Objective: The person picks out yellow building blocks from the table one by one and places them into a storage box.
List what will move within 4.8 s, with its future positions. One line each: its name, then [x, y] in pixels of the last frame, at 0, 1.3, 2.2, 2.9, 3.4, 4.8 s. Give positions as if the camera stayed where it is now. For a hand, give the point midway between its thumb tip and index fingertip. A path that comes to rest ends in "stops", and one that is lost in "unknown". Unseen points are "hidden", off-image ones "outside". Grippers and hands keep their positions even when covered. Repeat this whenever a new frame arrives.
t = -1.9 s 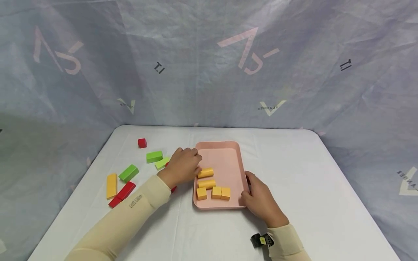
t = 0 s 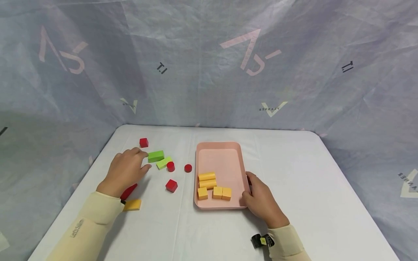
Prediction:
long flat yellow block: [115, 182] [115, 182] [114, 184] [113, 183] [112, 176] [141, 163]
left hand: [148, 162] [120, 179] [113, 187] [112, 188] [112, 181] [138, 170]

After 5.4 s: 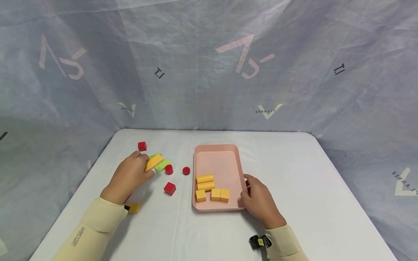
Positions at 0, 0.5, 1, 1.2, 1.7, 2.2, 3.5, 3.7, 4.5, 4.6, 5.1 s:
long flat yellow block: [153, 162] [163, 160] [172, 159] [176, 159] [184, 160] [194, 160] [214, 164] [216, 165] [216, 168] stops
left hand: [148, 169] [157, 166] [168, 164] [171, 164] [180, 164] [189, 165] [208, 168] stops

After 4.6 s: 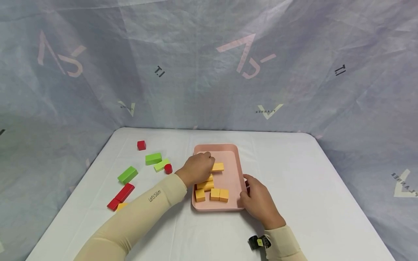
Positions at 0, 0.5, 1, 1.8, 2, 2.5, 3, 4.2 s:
left hand: [211, 166] [209, 167] [208, 170] [205, 165] [195, 160] [177, 161] [160, 167] [140, 203]

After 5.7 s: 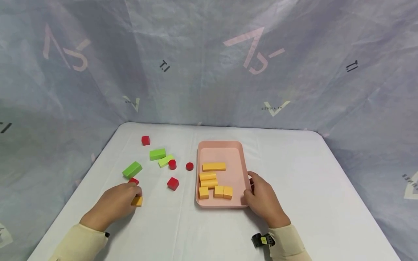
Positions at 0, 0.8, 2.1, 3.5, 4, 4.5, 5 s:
short flat yellow block: [137, 201] [145, 193] [182, 176] [208, 174] [218, 176] [222, 177] [224, 180]
left hand: [137, 204] [146, 195] [179, 175] [204, 174] [216, 176] [222, 179] [224, 179]

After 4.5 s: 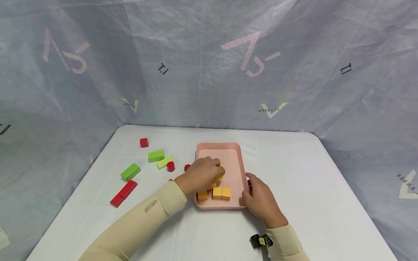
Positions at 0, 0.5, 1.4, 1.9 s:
short flat yellow block: [220, 177] [221, 180] [227, 182] [227, 182]

